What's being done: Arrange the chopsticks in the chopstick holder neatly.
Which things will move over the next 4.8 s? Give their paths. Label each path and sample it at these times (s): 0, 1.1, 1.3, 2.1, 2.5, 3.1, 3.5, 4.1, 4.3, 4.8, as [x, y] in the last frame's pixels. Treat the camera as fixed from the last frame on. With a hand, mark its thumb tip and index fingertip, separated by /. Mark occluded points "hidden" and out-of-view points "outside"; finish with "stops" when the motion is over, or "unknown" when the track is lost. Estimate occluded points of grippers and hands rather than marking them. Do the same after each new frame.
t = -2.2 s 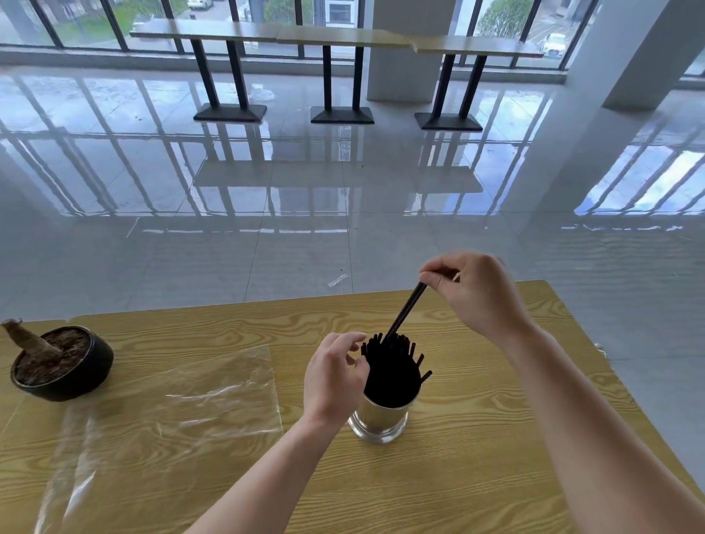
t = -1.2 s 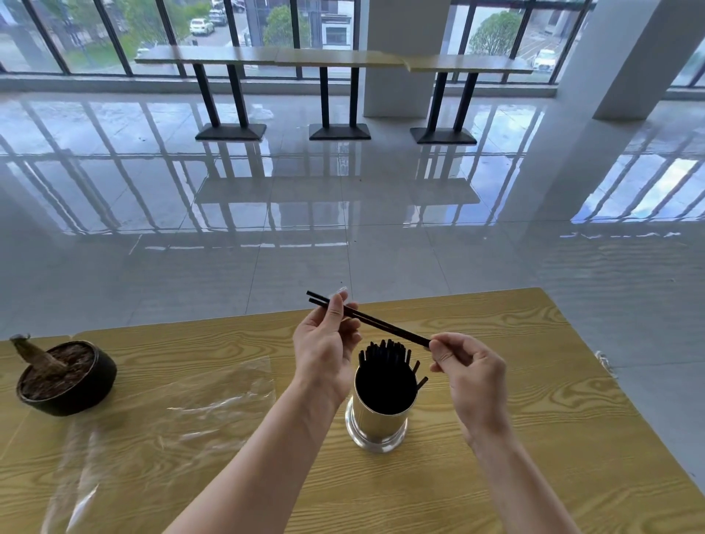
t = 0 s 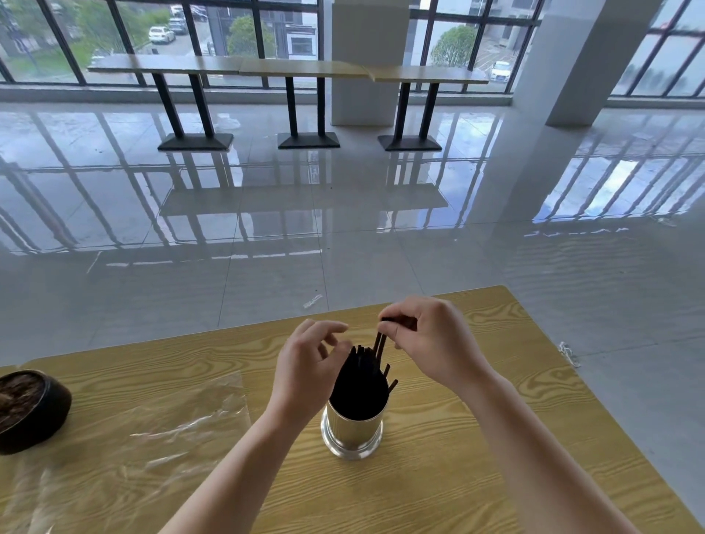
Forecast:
bunch of black chopsticks: hidden hidden hidden hidden hidden [366, 346] [388, 319] [362, 311] [356, 318] [358, 337]
left hand: [348, 343]/[349, 329] [340, 376]/[329, 350] [346, 374]/[334, 348] [339, 376]/[333, 346] [339, 376]/[335, 349] [335, 374]/[333, 349] [326, 379]/[324, 348] [348, 307]/[363, 334] [334, 301]/[352, 309] [359, 323]/[360, 340]
right hand: [378, 324]/[377, 316] [403, 358]/[403, 348] [387, 390]/[392, 369] [366, 347]/[359, 333] [363, 347]/[359, 344] [365, 325]/[363, 321] [402, 278]/[401, 268] [426, 296]/[431, 291] [419, 337]/[421, 331] [380, 307]/[371, 292]

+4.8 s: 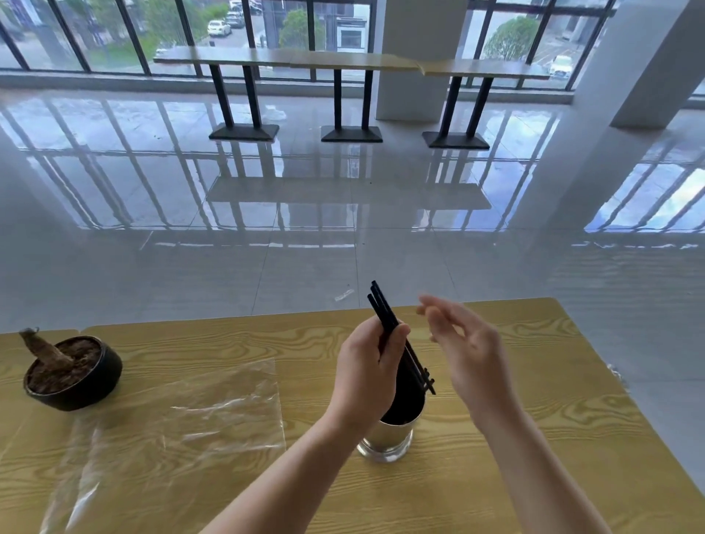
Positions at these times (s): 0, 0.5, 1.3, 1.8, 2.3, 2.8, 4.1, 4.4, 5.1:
bunch of black chopsticks: [400, 339] [400, 367] [373, 338] [361, 328] [374, 330] [400, 342] hidden hidden hidden
left hand: [402, 325]/[402, 343] [403, 340]/[404, 362] [362, 308]/[363, 324] [346, 307]/[359, 310] [372, 309]/[375, 320] [406, 338]/[403, 343] [378, 377]/[366, 349] [376, 376]/[379, 367] [378, 346]/[373, 335]
right hand: [428, 311]/[417, 294] [379, 293]/[372, 291] [434, 333]/[435, 333] [411, 367]/[414, 361] [418, 361]/[413, 349] [392, 363]/[391, 360] [417, 372]/[427, 346] [400, 372]/[407, 347] [397, 369]/[400, 338]

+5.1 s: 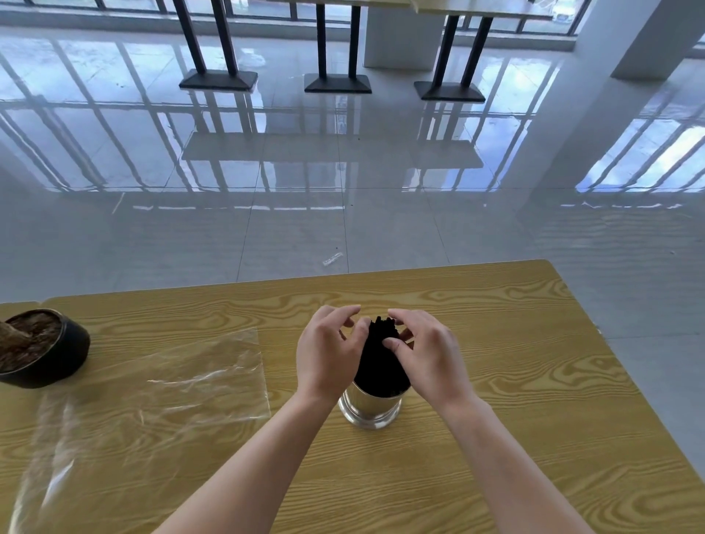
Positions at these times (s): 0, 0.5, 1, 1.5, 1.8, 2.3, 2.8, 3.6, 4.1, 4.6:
single black chopstick: hidden [365, 328] [327, 242] [434, 315] [414, 334] hidden hidden hidden hidden hidden
left hand: [367, 317]/[361, 305] [366, 296]/[368, 298] [230, 225]/[239, 231] [347, 339]/[340, 326] [370, 347]/[359, 312] [366, 344]/[358, 320] [362, 339]/[355, 324] [373, 360]/[374, 311] [368, 346]/[364, 321] [366, 341]/[357, 313]
right hand: [387, 340]/[391, 307] [384, 336]/[394, 304] [400, 329]/[414, 301] [468, 288]/[459, 290] [404, 342]/[415, 307] [401, 339]/[411, 319] [403, 342]/[415, 324] [393, 348]/[393, 316] [385, 338]/[387, 296] [384, 335]/[387, 305]

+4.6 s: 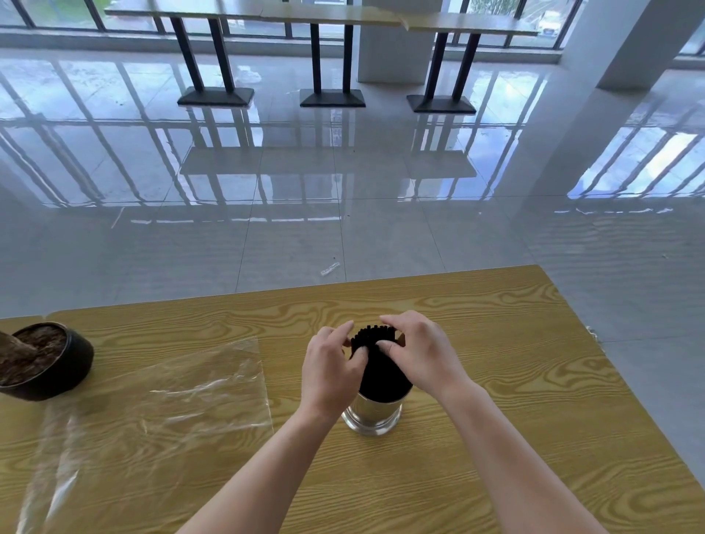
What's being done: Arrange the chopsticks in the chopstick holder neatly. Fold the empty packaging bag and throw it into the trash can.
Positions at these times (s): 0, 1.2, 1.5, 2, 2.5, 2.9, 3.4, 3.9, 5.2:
clear plastic packaging bag: [149, 427] [149, 427] [149, 427] [149, 427] [149, 427] [144, 458] [147, 468] [76, 475] [47, 515]
left hand: [363, 346]/[354, 319] [365, 371]/[344, 330] [364, 372]/[341, 330] [249, 412]/[226, 370] [59, 508]/[25, 495] [67, 520]/outside outside/[60, 513] [73, 482]/[105, 476] outside
right hand: [381, 340]/[383, 311] [384, 359]/[398, 326] [386, 358]/[401, 325] [319, 365]/[315, 339] [258, 431]/[280, 416] [246, 439]/[263, 432] [265, 414]/[261, 413] [89, 517]/[113, 508] [141, 486]/[148, 454]

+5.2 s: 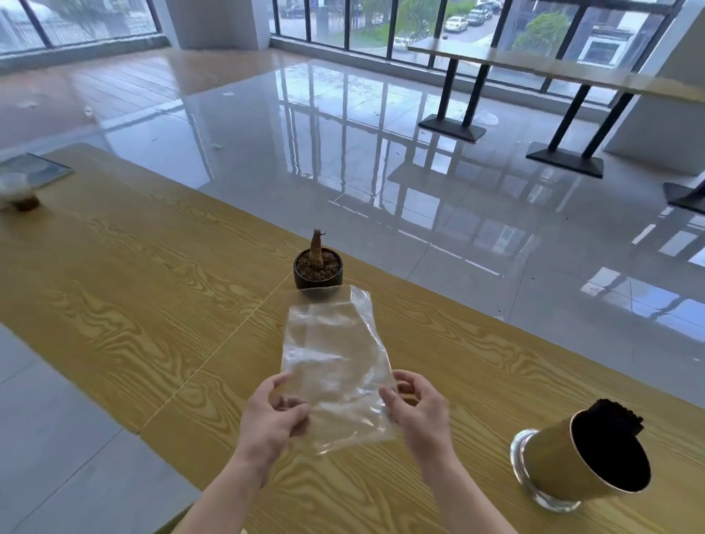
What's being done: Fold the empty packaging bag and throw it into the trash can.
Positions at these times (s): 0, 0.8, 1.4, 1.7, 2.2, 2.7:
clear plastic packaging bag: [335, 369] [148, 482] outside outside outside outside
left hand: [310, 410]/[295, 375] outside/[94, 517] outside outside outside outside
right hand: [381, 392]/[390, 374] [224, 464]/[213, 443] outside outside outside outside

